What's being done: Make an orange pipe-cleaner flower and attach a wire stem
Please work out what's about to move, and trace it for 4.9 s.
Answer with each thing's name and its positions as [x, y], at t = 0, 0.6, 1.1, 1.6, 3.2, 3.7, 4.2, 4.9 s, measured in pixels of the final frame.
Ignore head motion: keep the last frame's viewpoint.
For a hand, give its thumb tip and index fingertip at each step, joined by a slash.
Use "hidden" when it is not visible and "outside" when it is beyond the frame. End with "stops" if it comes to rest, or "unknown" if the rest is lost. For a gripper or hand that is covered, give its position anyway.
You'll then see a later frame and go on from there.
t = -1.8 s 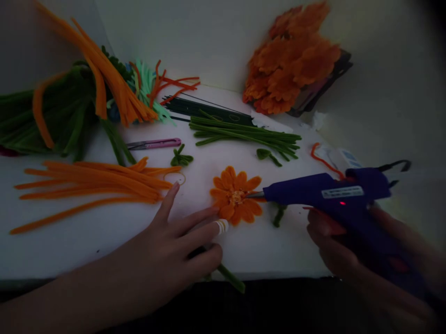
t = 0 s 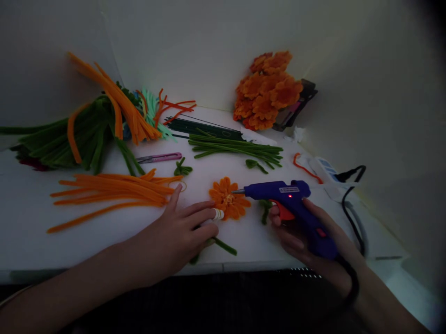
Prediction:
purple hot glue gun: [293, 199] [294, 203] [294, 201] [294, 194] [289, 205] [315, 202] [300, 194] [282, 185]
green pipe-cleaner sepal with long tail: [210, 241] [211, 239] [212, 240] [212, 240] [212, 240] [212, 240] [208, 238] [220, 222]
left hand: [205, 233]/[211, 237] [201, 231]/[210, 235] [204, 235]/[211, 237] [200, 232]/[211, 238] [196, 230]/[211, 237] [197, 229]/[211, 237] [205, 232]/[210, 234] [228, 217]/[227, 222]
right hand: [297, 197]/[272, 213] [299, 202]/[277, 219] [300, 202]/[277, 218] [298, 195]/[274, 207] [290, 212]/[270, 221] [307, 213]/[282, 217] unknown

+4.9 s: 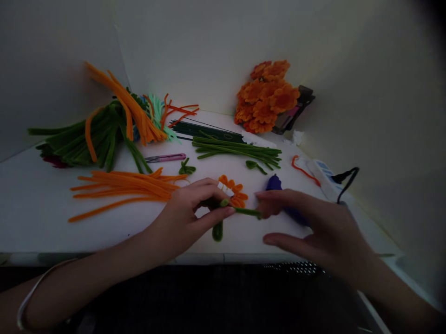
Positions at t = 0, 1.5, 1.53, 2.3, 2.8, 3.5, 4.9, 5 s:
orange pipe-cleaner flower: [233, 194] [233, 194] [233, 194] [233, 194] [233, 194] [233, 194] [231, 206] [230, 205]
green pipe-cleaner sepal with long tail: [223, 213] [229, 197] [229, 197] [229, 201] [230, 212] [230, 212] [226, 211] [226, 210]
green pipe-cleaner sepal: [186, 168] [186, 168] [186, 168] [186, 168] [186, 168] [218, 163] [233, 203] [233, 204]
left hand: [231, 209]/[230, 213] [215, 194]/[211, 196] [215, 196]/[211, 197] [215, 203]/[211, 203] [203, 210]/[202, 207] [223, 231]/[212, 208] [214, 216]/[219, 214] [214, 216]/[219, 214]
right hand: [268, 231]/[263, 195] [234, 193]/[231, 191] [234, 193]/[232, 192] [232, 195]/[232, 200] [228, 168]/[226, 163] [213, 163]/[215, 163] [231, 203]/[233, 203] [230, 203]/[232, 204]

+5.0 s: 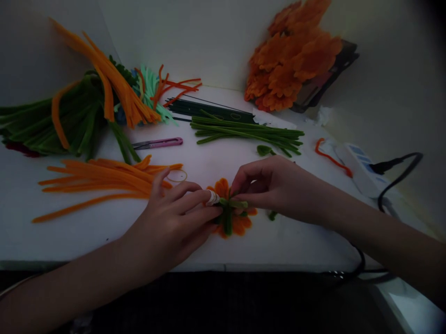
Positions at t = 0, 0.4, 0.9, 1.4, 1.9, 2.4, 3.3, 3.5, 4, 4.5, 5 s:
green pipe-cleaner sepal: [237, 203] [236, 205] [237, 198] [235, 196] [230, 197] [233, 196] [230, 198] [231, 198] stops
left hand: [211, 217]/[219, 215] [210, 217]/[219, 215] [210, 215]/[219, 213] [214, 218]/[217, 209] [201, 210]/[219, 202] [207, 215]/[214, 207] [223, 224]/[216, 207] [223, 219]/[217, 208] [220, 215]/[220, 208] [218, 211]/[220, 206] [220, 217]/[218, 211]
right hand: [233, 202]/[235, 203] [232, 203]/[236, 205] [244, 193]/[239, 196] [244, 202]/[240, 199] [243, 205]/[240, 202] [251, 185]/[239, 183] [251, 216]/[239, 220] [258, 212]/[245, 227] [266, 217]/[252, 231] [264, 220]/[243, 223] [276, 219]/[250, 224]

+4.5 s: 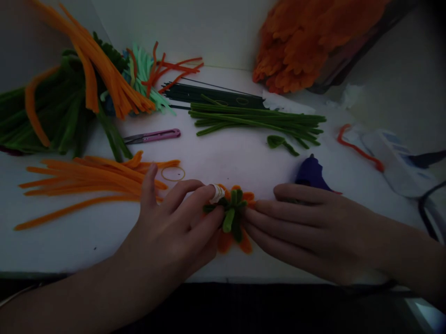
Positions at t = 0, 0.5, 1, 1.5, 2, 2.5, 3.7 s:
left hand: [218, 220]/[221, 212] [221, 226]/[219, 217] [220, 224]/[225, 222] [219, 224]/[223, 225] [217, 223]/[222, 227] [216, 222]/[224, 222] [213, 226]/[219, 217]
right hand: [277, 238]/[249, 232] [294, 238]/[257, 235] [278, 231]/[249, 230] [270, 225]/[250, 228] [249, 215]/[238, 203] [244, 208]/[236, 204] [250, 208]/[241, 211]

